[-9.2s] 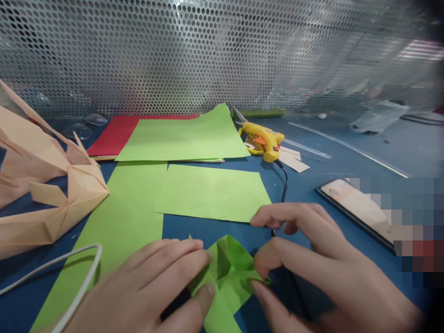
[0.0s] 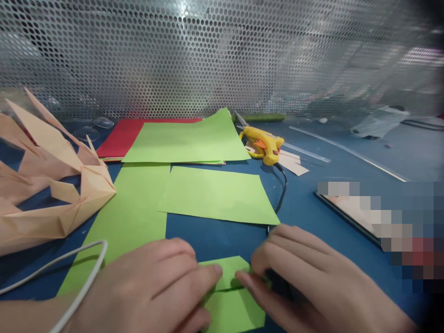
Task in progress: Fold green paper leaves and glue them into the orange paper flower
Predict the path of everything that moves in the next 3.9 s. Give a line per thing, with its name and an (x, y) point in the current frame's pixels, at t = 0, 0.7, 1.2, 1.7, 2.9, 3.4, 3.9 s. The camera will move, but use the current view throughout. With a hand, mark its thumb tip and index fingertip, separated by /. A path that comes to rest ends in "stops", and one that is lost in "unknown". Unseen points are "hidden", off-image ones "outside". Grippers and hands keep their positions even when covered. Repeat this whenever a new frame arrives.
folded green paper leaf: (229, 292) (221, 288) (219, 291) (220, 270) (213, 282) (215, 271) (215, 269)
left hand: (203, 292)/(219, 270) (207, 301)/(218, 274) (198, 265)/(182, 286) (205, 240)/(166, 262) unknown
right hand: (246, 263)/(256, 289) (224, 252)/(230, 257) (210, 256)/(232, 264) (248, 283)/(279, 307) (252, 293)/(226, 292) (235, 287)/(234, 306) (228, 284)/(220, 301)

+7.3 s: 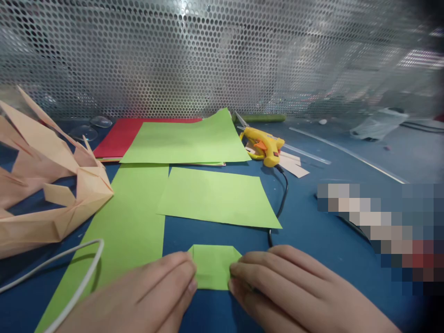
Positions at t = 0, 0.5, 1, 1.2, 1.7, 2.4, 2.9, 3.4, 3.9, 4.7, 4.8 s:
folded green paper leaf: (212, 267) (214, 267) (215, 267) (213, 267) (212, 270) (212, 271) (214, 273) (211, 276) (209, 276) (214, 277) (214, 277)

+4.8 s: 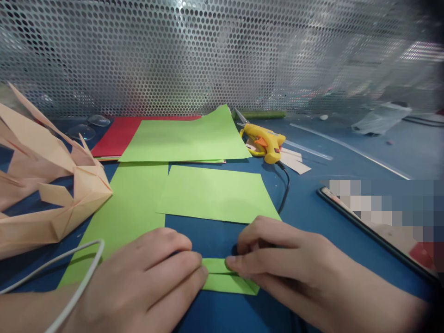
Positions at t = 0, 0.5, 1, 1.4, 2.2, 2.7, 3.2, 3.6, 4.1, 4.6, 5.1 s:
folded green paper leaf: (216, 276) (215, 276) (215, 276) (212, 275) (215, 276) (212, 274) (212, 271) (214, 252) (211, 259) (205, 256) (210, 265)
left hand: (207, 293)/(216, 260) (179, 284)/(204, 279) (177, 297)/(204, 283) (176, 296)/(199, 280) (197, 273)/(189, 286) (204, 279)/(200, 286) (209, 282)/(204, 282) (205, 255)/(209, 253) (203, 244)/(197, 217) (202, 255)/(202, 215) (197, 260)/(207, 250)
right hand: (241, 260)/(229, 281) (247, 279)/(234, 296) (262, 281)/(240, 298) (256, 278)/(227, 282) (245, 284)/(242, 280) (229, 281)/(222, 282) (226, 274)/(220, 283) (234, 243)/(230, 267) (215, 280)/(196, 197) (193, 280)/(207, 227) (193, 251)/(215, 239)

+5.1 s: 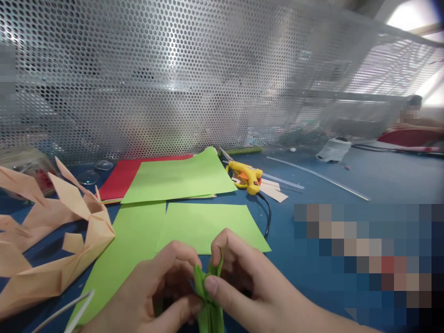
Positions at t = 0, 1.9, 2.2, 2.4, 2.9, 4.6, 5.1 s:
folded green paper leaf: (209, 298) (209, 290) (205, 280) (204, 286) (206, 281) (213, 295) (201, 273)
left hand: (198, 297)/(205, 282) (194, 293)/(219, 280) (192, 287)/(224, 274) (194, 287)/(222, 273) (204, 279)/(217, 267) (207, 301)/(227, 313) (201, 266)/(204, 257)

